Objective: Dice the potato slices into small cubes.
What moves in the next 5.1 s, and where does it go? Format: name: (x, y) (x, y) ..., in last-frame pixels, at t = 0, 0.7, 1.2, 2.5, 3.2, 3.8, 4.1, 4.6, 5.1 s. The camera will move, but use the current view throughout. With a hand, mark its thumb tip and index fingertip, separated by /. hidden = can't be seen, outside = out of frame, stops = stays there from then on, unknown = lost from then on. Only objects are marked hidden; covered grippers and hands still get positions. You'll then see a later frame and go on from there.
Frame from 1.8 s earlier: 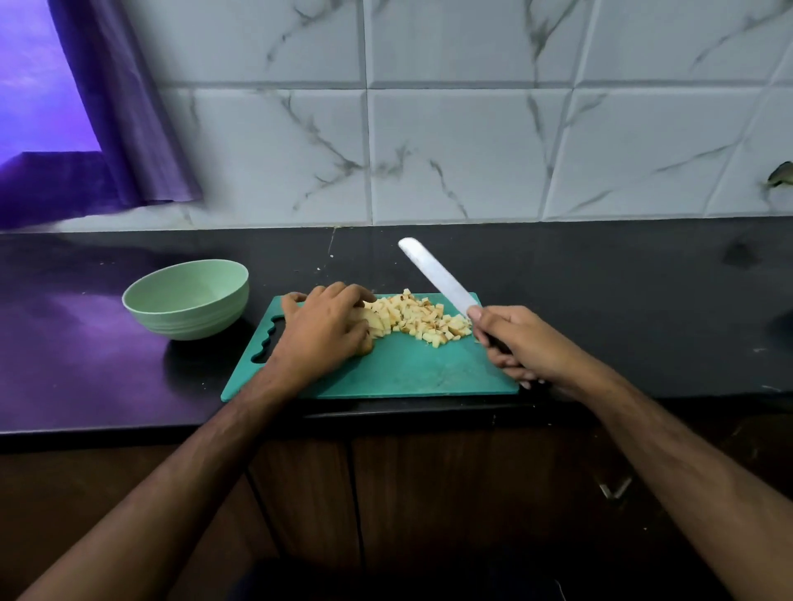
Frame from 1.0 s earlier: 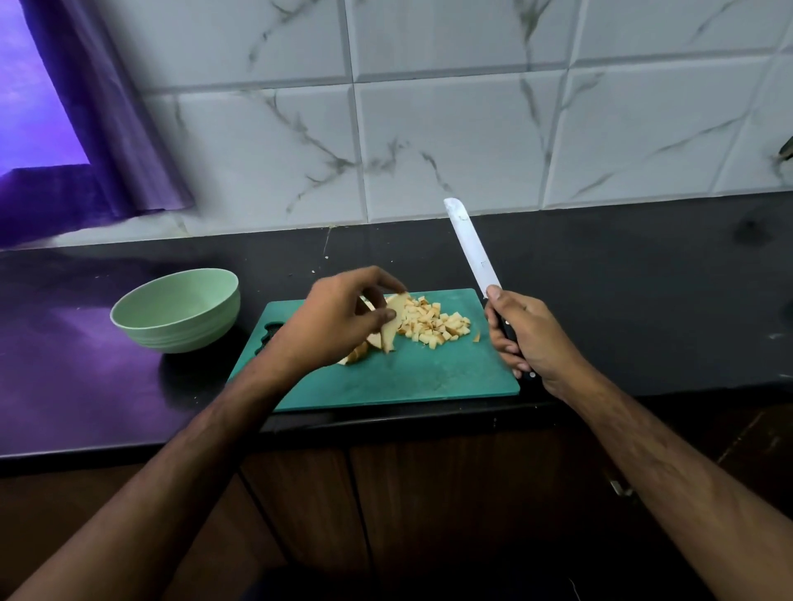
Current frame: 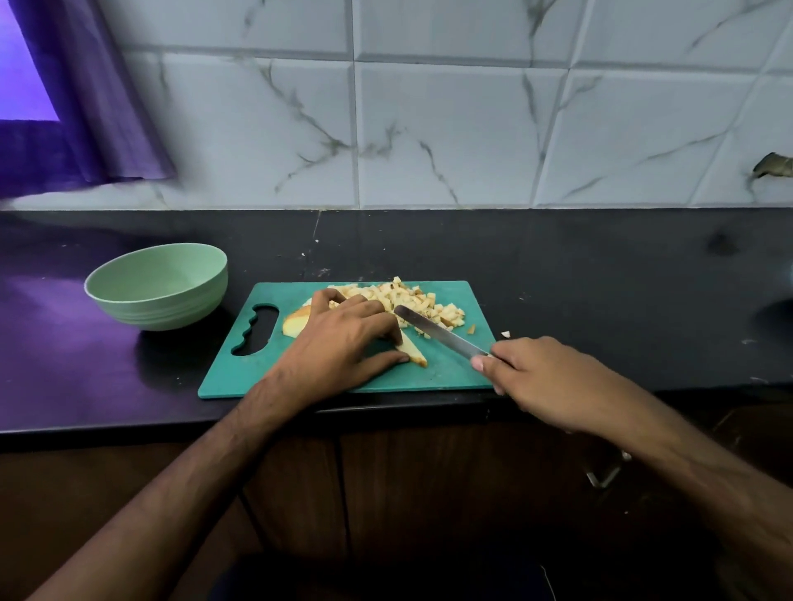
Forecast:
kitchen knife with black handle: (468, 351) (464, 361) (455, 358) (444, 352) (484, 370) (470, 365) (458, 378) (464, 387) (459, 382)
left hand: (410, 351)/(395, 342) (410, 346)/(395, 339) (405, 345)/(396, 339) (403, 345)/(393, 339) (397, 354)/(400, 344) stops
right hand: (469, 356)/(496, 388) (461, 363)/(494, 394) (448, 363)/(487, 388) (440, 357)/(470, 381) (480, 374)/(517, 408) (467, 370)/(501, 404) (454, 384)/(481, 410) (457, 392)/(488, 423) (456, 385)/(491, 419)

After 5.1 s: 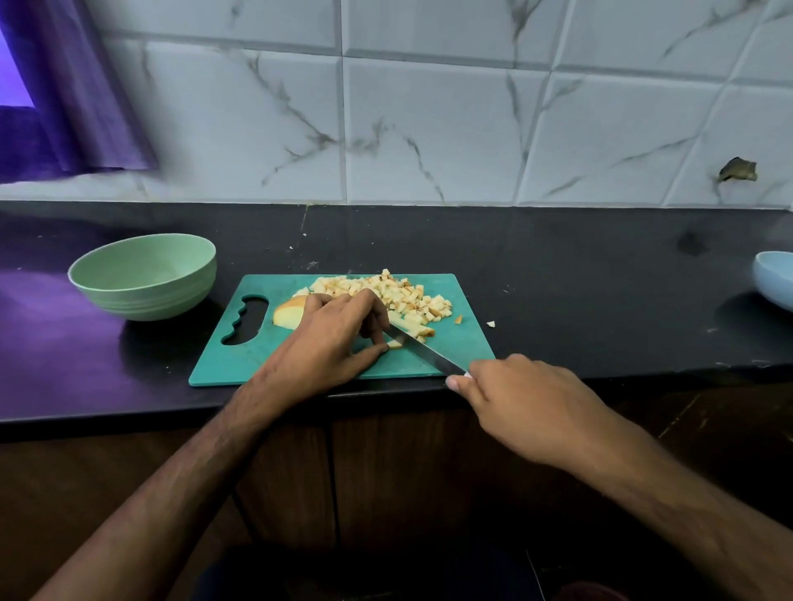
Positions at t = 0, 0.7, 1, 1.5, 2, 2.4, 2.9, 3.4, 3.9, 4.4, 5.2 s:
kitchen knife with black handle: (449, 367) (444, 376) (422, 362) (456, 387) (463, 369) (460, 364) (463, 342) (473, 353) (460, 353) (449, 359) (442, 375)
pale potato slice: (392, 340) (386, 342) (387, 342) (408, 328) hidden hidden hidden hidden hidden hidden hidden
left hand: (386, 347)/(384, 323) (387, 348)/(381, 327) (387, 342)/(385, 318) (417, 309)/(429, 312) (405, 315)/(437, 324) (426, 308)/(443, 308) (365, 311)/(346, 303) (383, 358)/(378, 351) (380, 356)/(375, 352) stops
right hand: (445, 369)/(479, 401) (434, 383)/(463, 411) (414, 368)/(439, 394) (457, 391)/(495, 430) (462, 372)/(501, 399) (464, 368)/(501, 397) (469, 343)/(501, 374) (480, 356)/(508, 389) (457, 359)/(484, 385) (449, 363)/(482, 391) (440, 380)/(476, 407)

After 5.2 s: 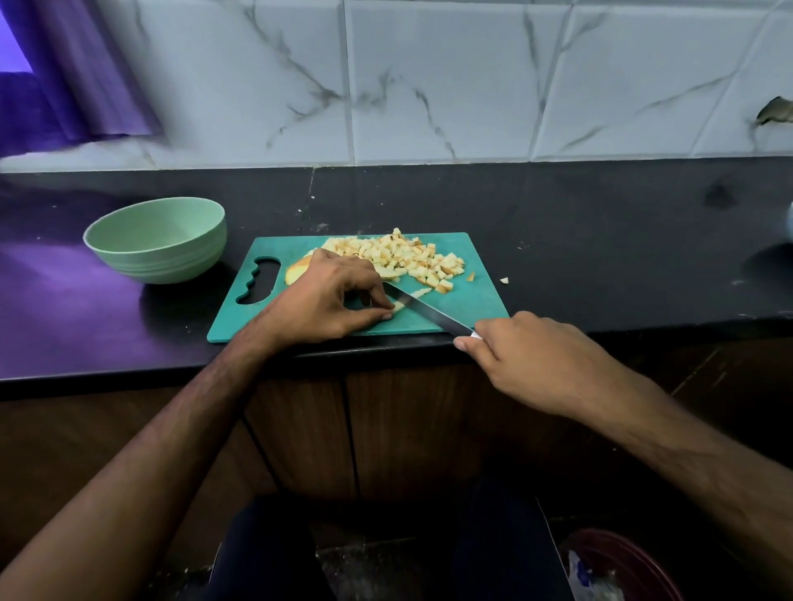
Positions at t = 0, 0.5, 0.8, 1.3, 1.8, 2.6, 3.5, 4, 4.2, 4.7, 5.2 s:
kitchen knife with black handle: (455, 328) (458, 326) (447, 323) (448, 331) (457, 330) (471, 322) (509, 222) (487, 204) stops
small thin potato slice: (388, 273) (388, 273) (388, 273) (388, 273) (388, 273) (388, 273) (388, 273) (388, 273) (388, 273) (388, 273) (374, 258)
pile of diced potato: (404, 258) (404, 258) (404, 258) (404, 258) (404, 258) (404, 258) (404, 258) (408, 244) stops
left hand: (389, 314)/(384, 312) (388, 313)/(380, 308) (389, 313)/(383, 307) (388, 310)/(382, 305) (392, 312)/(378, 292) (387, 296)/(400, 270) (415, 303)/(423, 259) (452, 276)/(447, 251) (440, 255)/(435, 231) (403, 224)/(392, 224) (379, 264)/(380, 250)
right hand: (452, 333)/(489, 358) (458, 329)/(501, 355) (446, 326)/(476, 347) (443, 336)/(473, 354) (456, 334)/(495, 361) (471, 323)/(507, 341) (508, 236)/(512, 273) (490, 213)/(490, 248) stops

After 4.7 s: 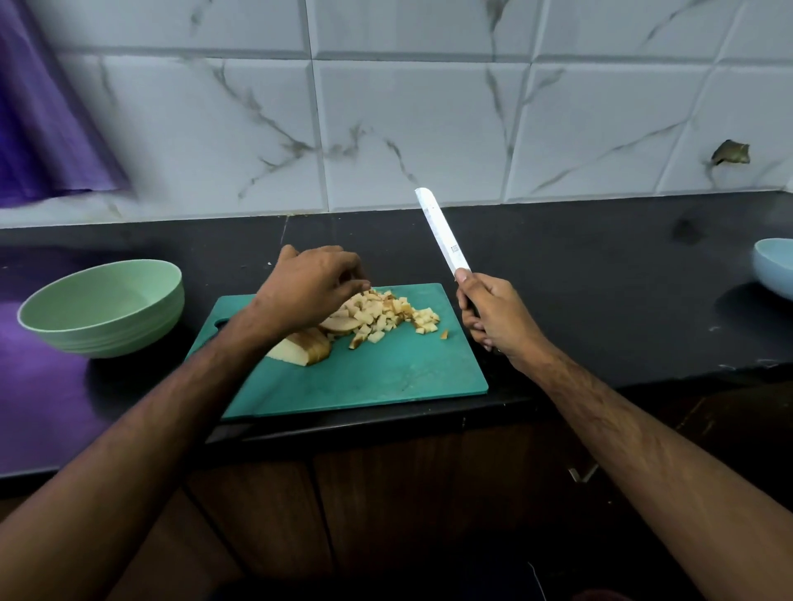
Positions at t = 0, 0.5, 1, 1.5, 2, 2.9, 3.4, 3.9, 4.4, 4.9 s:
kitchen knife with black handle: (456, 260) (452, 262) (453, 260) (452, 262) (452, 263) (442, 343) (447, 383) (444, 384) (461, 396) (489, 385)
small thin potato slice: (339, 322) (337, 325) (313, 304) (335, 304) (333, 293) (378, 365) (381, 367) (382, 366) (384, 366) (386, 357)
left hand: (370, 283)/(360, 282) (346, 326)/(348, 309) (319, 306)/(328, 298) (336, 315)/(345, 303) (342, 280)/(341, 273) (327, 313)/(331, 282) (371, 357)/(383, 346) (371, 362)/(383, 351) (374, 361)/(386, 346) (377, 351)/(378, 342)
right hand: (459, 270)/(462, 306) (456, 273)/(461, 309) (456, 273)/(461, 308) (455, 272)/(460, 309) (455, 273)/(460, 308) (450, 352)/(480, 381) (451, 393)/(487, 404) (445, 393)/(491, 412) (464, 406)/(512, 424) (494, 390)/(542, 415)

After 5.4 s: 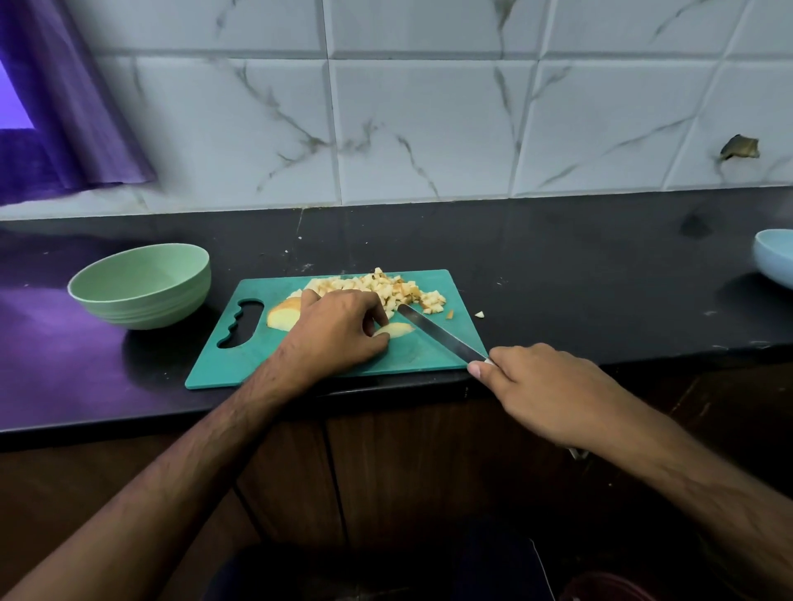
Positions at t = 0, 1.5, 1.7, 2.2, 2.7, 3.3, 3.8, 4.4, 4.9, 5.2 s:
kitchen knife with black handle: (466, 352) (432, 364) (425, 369) (444, 358) (435, 334) (420, 338) (452, 339) (441, 300) (462, 287) (454, 282)
thick potato slice with skin: hidden hidden hidden hidden (300, 322) (300, 322) (300, 322) (297, 323) (307, 320) (327, 289)
pile of diced potato: (382, 291) (382, 291) (382, 291) (382, 291) (382, 291) (382, 291) (382, 291) (358, 291) stops
left hand: (389, 324)/(384, 318) (376, 333)/(366, 320) (379, 331)/(372, 325) (331, 311)/(327, 307) (296, 319)/(298, 302) (326, 334)/(291, 299) (322, 333)/(288, 300) (300, 332)/(291, 303) (297, 324)/(293, 313) (330, 295)/(325, 267)
right hand: (466, 356)/(502, 389) (431, 367)/(464, 400) (422, 376)/(452, 408) (441, 361)/(476, 398) (435, 338)/(467, 362) (421, 344)/(454, 364) (460, 343)/(485, 357) (451, 295)/(472, 306) (476, 288)/(511, 309) (463, 282)/(494, 308)

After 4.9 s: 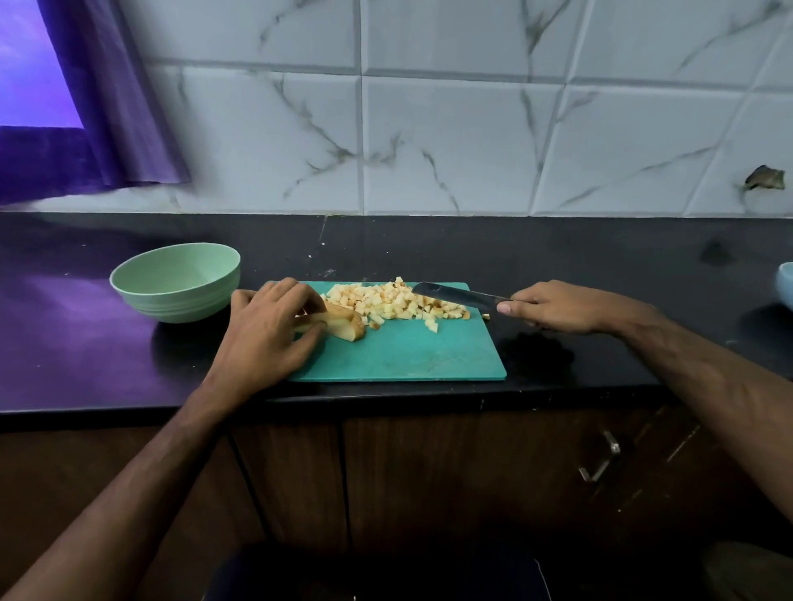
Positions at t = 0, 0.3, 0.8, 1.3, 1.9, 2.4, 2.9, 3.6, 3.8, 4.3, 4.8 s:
kitchen knife with black handle: (482, 301) (474, 295) (473, 313) (477, 317) (501, 296) (481, 340) (473, 333) (448, 334) (445, 338) (500, 385) (488, 378)
thick potato slice with skin: (332, 323) (355, 295) (396, 357) (411, 352) (407, 339) (413, 350) (418, 346) stops
left hand: (322, 327)/(319, 316) (357, 301)/(354, 274) (392, 331)/(406, 327) (403, 356)/(397, 327) (410, 344)/(395, 299) (392, 339)/(406, 320) (416, 357)/(404, 340) (419, 356)/(405, 335) (419, 357)/(405, 337) (425, 359)/(403, 341) (418, 357)/(400, 343)
right hand: (496, 303)/(529, 325) (483, 297)/(513, 324) (487, 323)/(507, 331) (492, 321)/(511, 319) (518, 300)/(541, 303) (490, 345)/(513, 369) (476, 340)/(496, 359) (446, 336)/(486, 347) (445, 345)/(481, 354) (501, 399)/(548, 418) (492, 387)/(527, 401)

